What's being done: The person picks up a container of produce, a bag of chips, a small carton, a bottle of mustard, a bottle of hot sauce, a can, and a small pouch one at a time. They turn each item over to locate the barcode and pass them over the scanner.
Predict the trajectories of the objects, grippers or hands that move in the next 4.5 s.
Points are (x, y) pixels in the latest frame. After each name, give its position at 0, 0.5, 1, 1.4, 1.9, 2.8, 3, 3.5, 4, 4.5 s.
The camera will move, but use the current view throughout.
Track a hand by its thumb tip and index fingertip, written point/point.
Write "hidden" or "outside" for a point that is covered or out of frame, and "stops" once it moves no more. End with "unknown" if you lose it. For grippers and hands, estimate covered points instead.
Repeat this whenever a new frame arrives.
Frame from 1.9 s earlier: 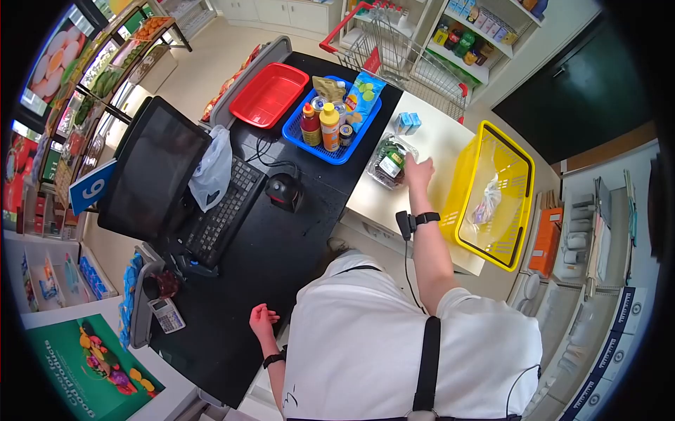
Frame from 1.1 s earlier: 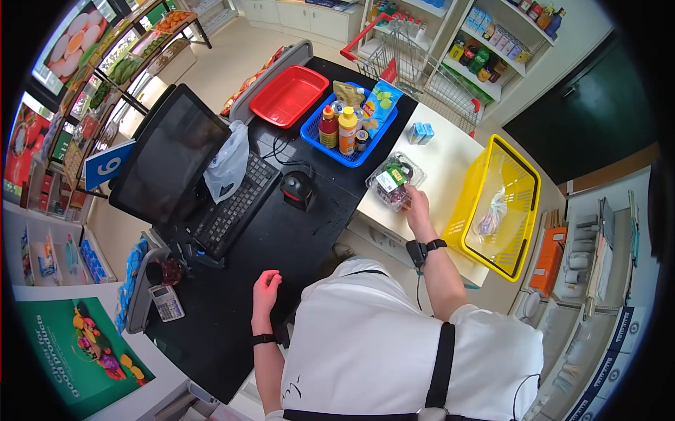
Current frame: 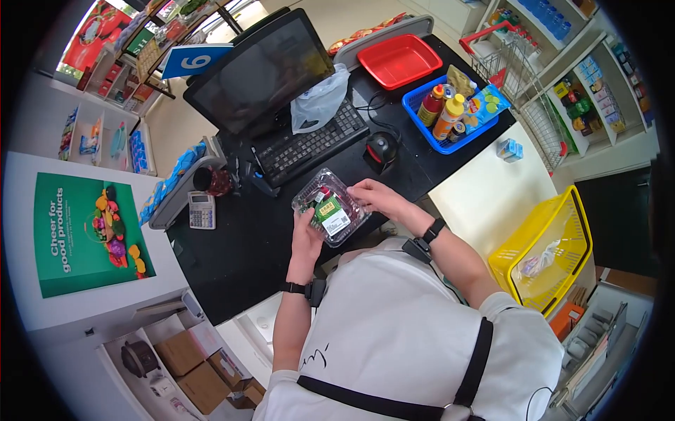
clear plastic produce container: (330, 207) (307, 193) (323, 185) (321, 185) (300, 221) (221, 282) (207, 283) stops
left hand: (310, 210)/(313, 199) (306, 200)/(283, 200) (332, 200)/(306, 187) (328, 202)/(303, 189) (292, 235)/(290, 241) (225, 294)/(220, 302) (223, 299)/(221, 303) (283, 257)/(284, 253) (331, 212)/(333, 209) (421, 163)/(425, 159)
right hand: (349, 193)/(353, 194) (335, 192)/(326, 196) (349, 186)/(339, 195) (347, 185)/(337, 195) (318, 211)/(313, 212) (228, 285)/(228, 282) (230, 291)/(230, 285) (320, 228)/(320, 230) (368, 198)/(361, 199) (466, 113)/(465, 113)

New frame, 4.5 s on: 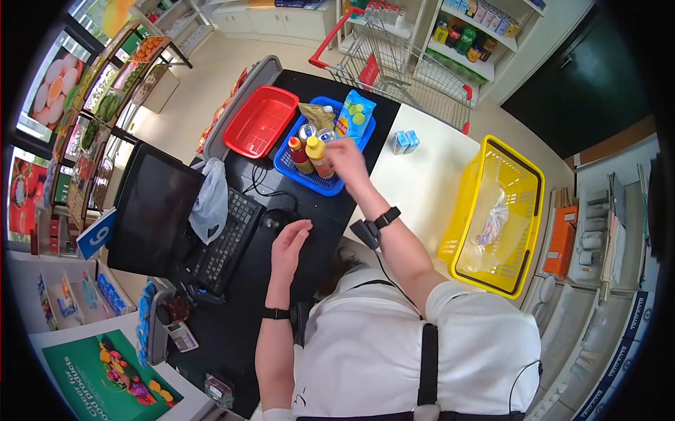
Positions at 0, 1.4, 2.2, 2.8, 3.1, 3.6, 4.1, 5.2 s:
blue bag of chips: (354, 117) (246, 244) (235, 280) (239, 282) (240, 281) (240, 291) (254, 290) (258, 276)
left hand: (304, 231)/(307, 223) (229, 283)/(230, 271) (220, 312)/(219, 304) (234, 320)/(219, 314) (221, 320)/(217, 308) (231, 317)/(225, 305) (238, 312)/(233, 306) (232, 308)/(237, 291)
right hand: (326, 150)/(328, 148) (258, 219)/(249, 220) (243, 248)/(240, 251) (245, 268)/(236, 252) (246, 274)/(231, 250) (252, 281)/(233, 258) (267, 274)/(263, 274) (276, 265)/(270, 270)

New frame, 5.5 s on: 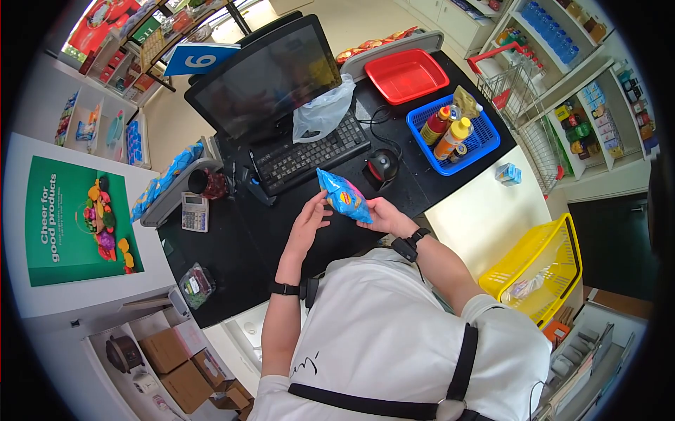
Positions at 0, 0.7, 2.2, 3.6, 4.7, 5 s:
blue bag of chips: (344, 197) (349, 192) (348, 193) (296, 236) (208, 240) (193, 246)
left hand: (318, 203)/(325, 193) (334, 199)/(336, 186) (331, 199)/(331, 187) (278, 261)/(279, 258) (207, 248)/(205, 255) (202, 260)/(204, 259)
right hand: (361, 202)/(353, 204) (365, 202)/(353, 203) (372, 188)/(360, 192) (298, 239)/(294, 226) (223, 257)/(210, 245) (210, 260)/(199, 248)

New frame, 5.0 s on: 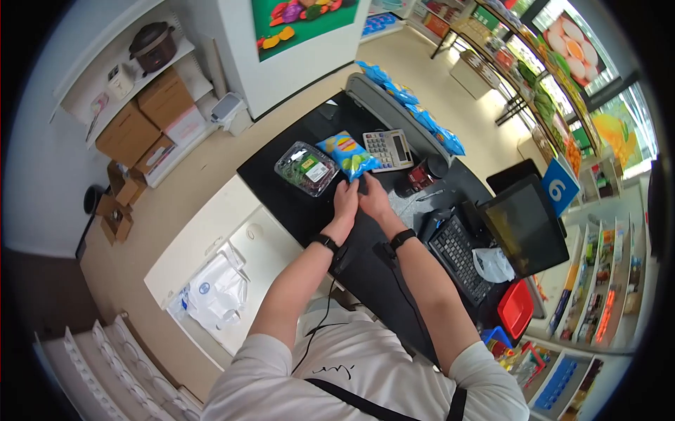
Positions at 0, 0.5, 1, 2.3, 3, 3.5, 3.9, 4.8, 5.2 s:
small blue carton: hidden hidden hidden (476, 381) (465, 324) (470, 325) (477, 336) stops
small blue carton: hidden hidden hidden (449, 368) (425, 308) stops
left hand: (357, 183)/(353, 182) (386, 248)/(387, 247) (444, 293)/(441, 294) (452, 307)/(449, 309) (424, 294)/(422, 296) (428, 297)/(425, 298) (450, 311)/(448, 312) stops
right hand: (357, 193)/(365, 173) (398, 271)/(399, 259) (439, 328)/(436, 321) (452, 372)/(458, 372) (432, 326)/(448, 308) (450, 322)/(458, 313) (452, 333)/(464, 328) stops

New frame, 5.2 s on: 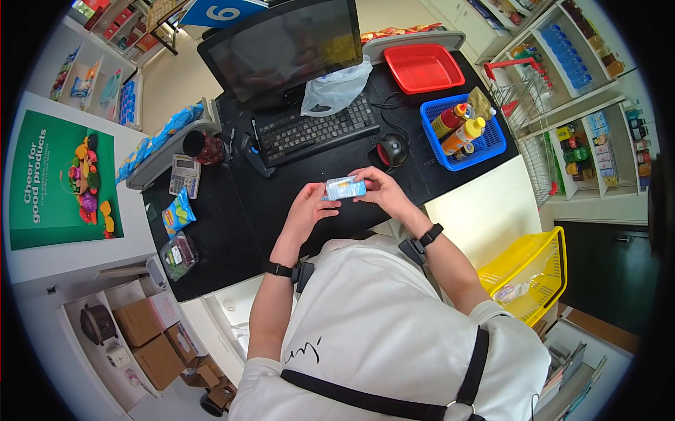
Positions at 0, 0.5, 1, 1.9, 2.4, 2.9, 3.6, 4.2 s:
small blue carton: (346, 188) (342, 188) (345, 191) (365, 174) (364, 175) (302, 177) (201, 232) (190, 231)
left hand: (322, 187)/(328, 188) (329, 195)/(323, 180) (331, 202)/(328, 184) (347, 156)/(356, 160) (349, 164)/(351, 164) (287, 188)/(283, 188) (193, 246)/(200, 237) (202, 241)/(212, 233)
right hand: (361, 198)/(355, 180) (360, 202)/(349, 170) (360, 201)/(351, 183) (375, 180)/(362, 183) (374, 181)/(368, 180) (302, 185)/(306, 186) (194, 241)/(200, 229) (208, 241)/(203, 225)

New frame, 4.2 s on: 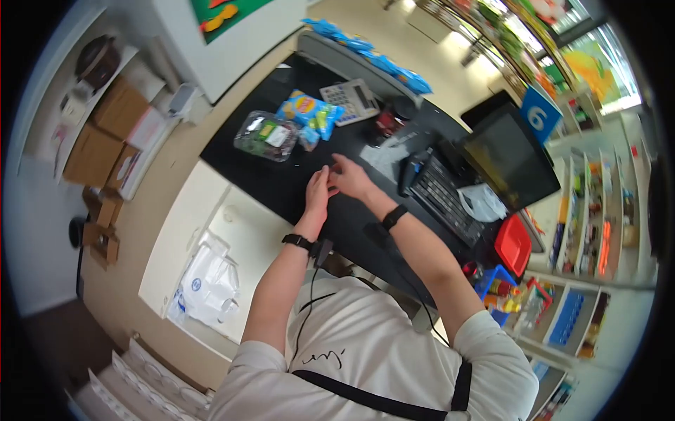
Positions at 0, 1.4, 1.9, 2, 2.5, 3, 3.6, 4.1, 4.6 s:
small blue carton: hidden (437, 258) (450, 263) (452, 265) (454, 267) (458, 270) (450, 269) (410, 241) (324, 172)
left hand: (323, 166)/(332, 170) (431, 253)/(433, 243) (444, 257)/(448, 247) (448, 259)/(452, 249) (452, 258)/(453, 253) (461, 253)/(455, 252) (449, 256)/(445, 253) (401, 233)/(396, 233) (321, 184)/(321, 173)
right hand: (328, 172)/(335, 157) (434, 274)/(444, 265) (451, 274)/(454, 265) (453, 275)/(452, 266) (457, 274)/(452, 268) (459, 275)/(449, 268) (451, 277)/(445, 273) (411, 248)/(412, 247) (323, 178)/(336, 172)

